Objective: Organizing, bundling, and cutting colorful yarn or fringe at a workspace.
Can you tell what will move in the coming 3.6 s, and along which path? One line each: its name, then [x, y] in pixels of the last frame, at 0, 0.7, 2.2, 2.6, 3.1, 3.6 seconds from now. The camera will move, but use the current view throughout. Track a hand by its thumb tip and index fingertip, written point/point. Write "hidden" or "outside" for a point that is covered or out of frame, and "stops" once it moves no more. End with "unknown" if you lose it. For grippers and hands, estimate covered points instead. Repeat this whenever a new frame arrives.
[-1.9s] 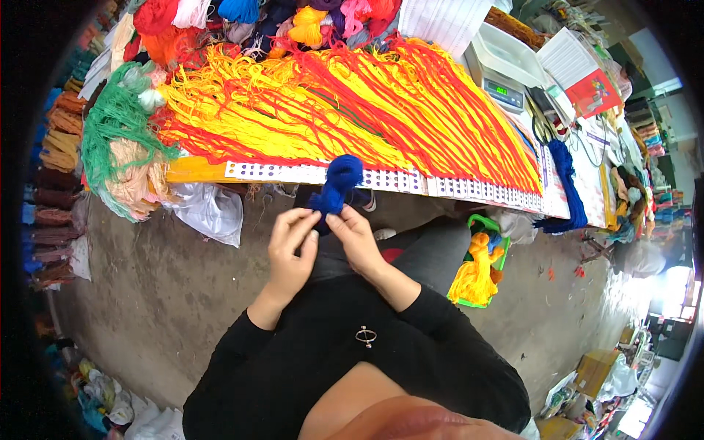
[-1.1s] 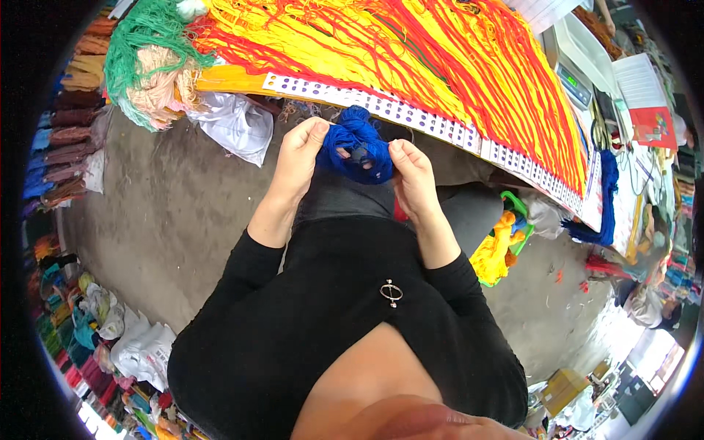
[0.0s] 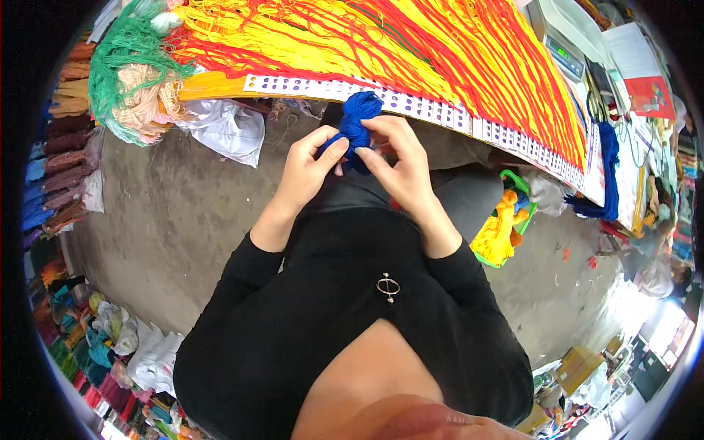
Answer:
blue yarn bundle: [355, 130] [342, 167] [325, 160] [240, 157] [229, 154] [221, 154]
left hand: [345, 142]/[346, 145] [341, 158]/[341, 141] [308, 169]/[322, 177] [214, 157]/[239, 162] [213, 149]/[236, 138] [208, 149]/[235, 133]
right hand: [365, 151]/[370, 127] [355, 170]/[362, 157] [337, 163]/[334, 152] [374, 57]/[369, 50] outside outside

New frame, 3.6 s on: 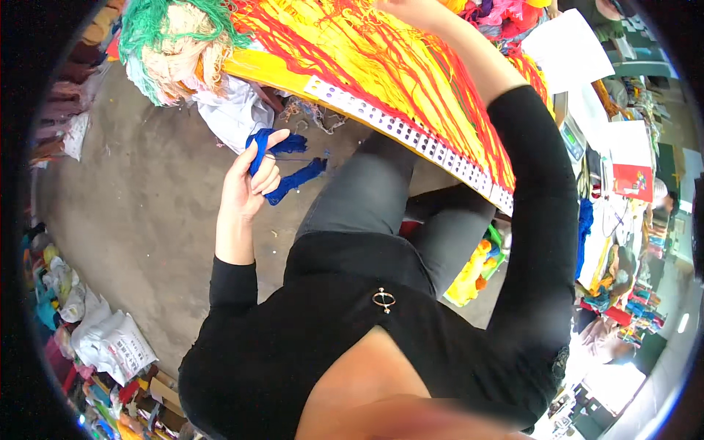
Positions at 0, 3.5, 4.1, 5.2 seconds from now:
blue yarn bundle: [267, 152] [197, 151] [184, 175] [187, 102]
black-handled scissors: hidden [580, 173] [577, 171] [477, 249]
left hand: [255, 142]/[287, 134] [125, 110]/[121, 126] [100, 164]/[104, 165] unknown
right hand: [375, 13]/[372, 4] [582, 196]/[582, 196] [573, 184]/[574, 182] [439, 230]/[420, 239]

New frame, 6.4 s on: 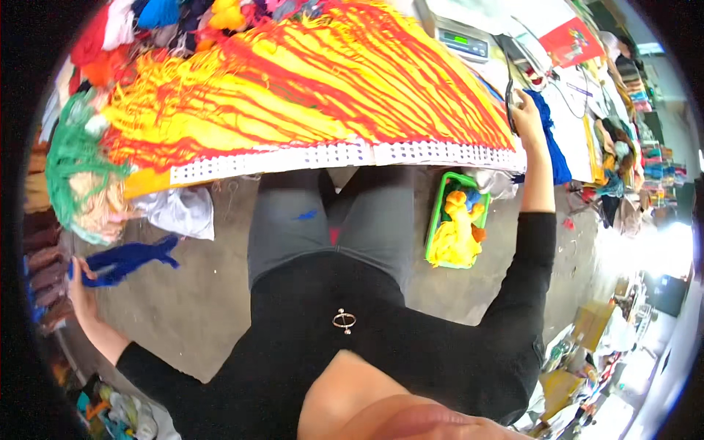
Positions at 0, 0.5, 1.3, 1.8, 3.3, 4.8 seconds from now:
blue yarn bundle: [121, 261] [145, 261] [132, 258] [156, 246] [188, 222] [193, 248]
black-handled scissors: [510, 99] [509, 67] [479, 73] stops
blue yarn strand: hidden hidden hidden hidden [215, 210] [310, 168]
left hand: [74, 257]/[81, 261] [99, 286]/[103, 286] [86, 272]/[91, 253] [116, 243]/[127, 219] [169, 199]/[190, 178] [144, 255]/[148, 262]
right hand: [503, 103]/[512, 93] [501, 76]/[510, 67] [306, 221]/[307, 209] [208, 216]/[207, 210] [226, 197]/[229, 208] [452, 128]/[441, 124]

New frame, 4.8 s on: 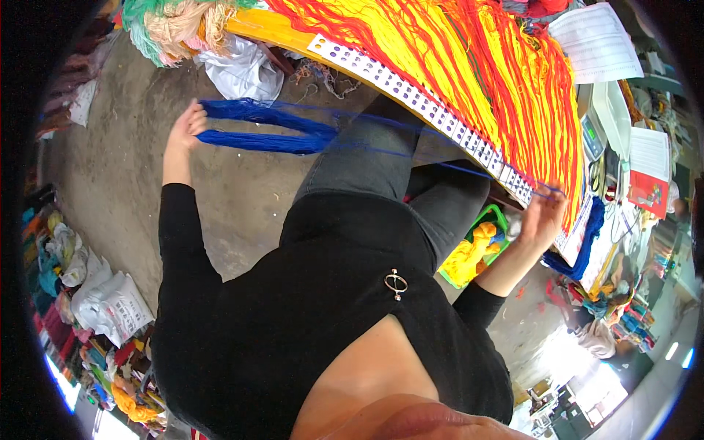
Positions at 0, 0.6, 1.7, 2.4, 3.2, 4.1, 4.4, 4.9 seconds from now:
blue yarn bundle: [253, 124] [194, 86] [278, 75] [279, 59] [267, 35] [302, 70] [299, 73] [234, 116]
blue yarn strand: [440, 137] [368, 148] [339, 139] [299, 33] [273, 6] [258, 1] stops
blue yarn strand: hidden hidden hidden hidden hidden [334, 68] [326, 75] [465, 170]
left hand: [192, 101]/[193, 110] [251, 27]/[282, 30] [314, 38]/[322, 39] [279, 14]/[298, 6] outside/[301, 13] [305, 20]/[335, 27] [308, 27]/[324, 50] [145, 99]/[160, 81]
right hand: [566, 201]/[561, 192] [400, 77]/[398, 78] [334, 39]/[331, 44] [327, 41]/[328, 45] [325, 44]/[326, 46] [365, 61]/[351, 75] [341, 90]/[346, 93] [598, 224]/[588, 225]

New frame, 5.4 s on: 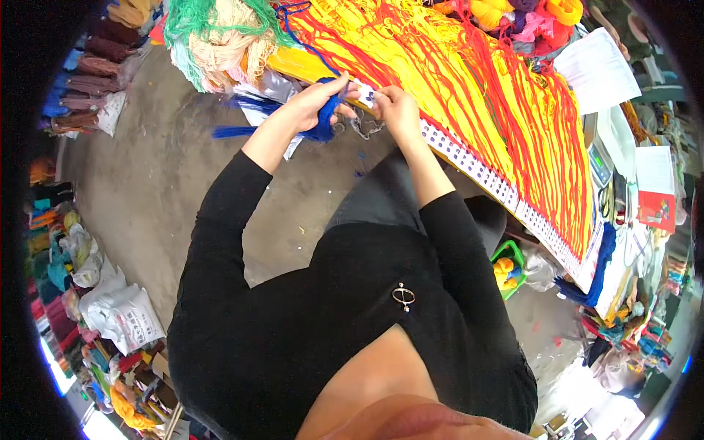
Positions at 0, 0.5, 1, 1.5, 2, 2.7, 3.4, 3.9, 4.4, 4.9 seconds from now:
blue yarn bundle: [321, 118] [349, 118] [325, 101] [281, 78] [357, 120] [361, 117] [365, 124] [363, 127] [318, 131] [215, 137]
blue yarn strand: [374, 101] [371, 91] [366, 87] [308, 36] [315, 47] stops
blue yarn strand: hidden hidden hidden hidden [373, 90] [387, 110] [390, 111] [392, 122] [485, 165] [447, 224]
left hand: [346, 73]/[360, 87] [369, 89]/[365, 93] [360, 84]/[365, 84] outside [363, 72]/[390, 83] [371, 71]/[387, 79] [373, 73]/[386, 81] [368, 72]/[381, 81] [272, 98]/[268, 105] [243, 88]/[261, 78]
right hand: [377, 93]/[375, 97] [377, 91]/[378, 95] [377, 88]/[375, 94] [386, 90]/[383, 99] [373, 106]/[369, 108] [405, 113]/[394, 122] [405, 114]/[395, 122] [409, 114]/[397, 123] [565, 186]/[560, 174] [522, 164]/[523, 158]

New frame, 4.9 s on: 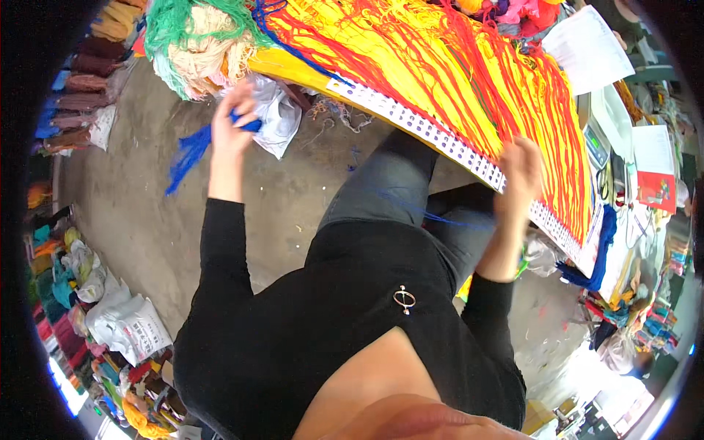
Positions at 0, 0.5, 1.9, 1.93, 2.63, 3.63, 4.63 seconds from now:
blue yarn bundle: [201, 143] [330, 117] [267, 86] [267, 87] [357, 124] [315, 131] [355, 122]
blue yarn strand: [440, 217] [393, 196] [293, 43] [293, 43] [300, 43] stops
blue yarn strand: hidden hidden hidden hidden [377, 102] [469, 158] [373, 99]
left hand: [226, 92]/[243, 81] [350, 78]/[359, 86] outside/[241, 6] outside/[243, 10] [360, 77]/[391, 86] [263, 87]/[262, 109] [371, 89]/[374, 94]
right hand: [515, 151]/[517, 144] [372, 90]/[371, 94] [369, 91]/[370, 98] [370, 92]/[371, 99] [378, 115]/[372, 115] [538, 164]/[532, 154] [381, 92]/[381, 95]

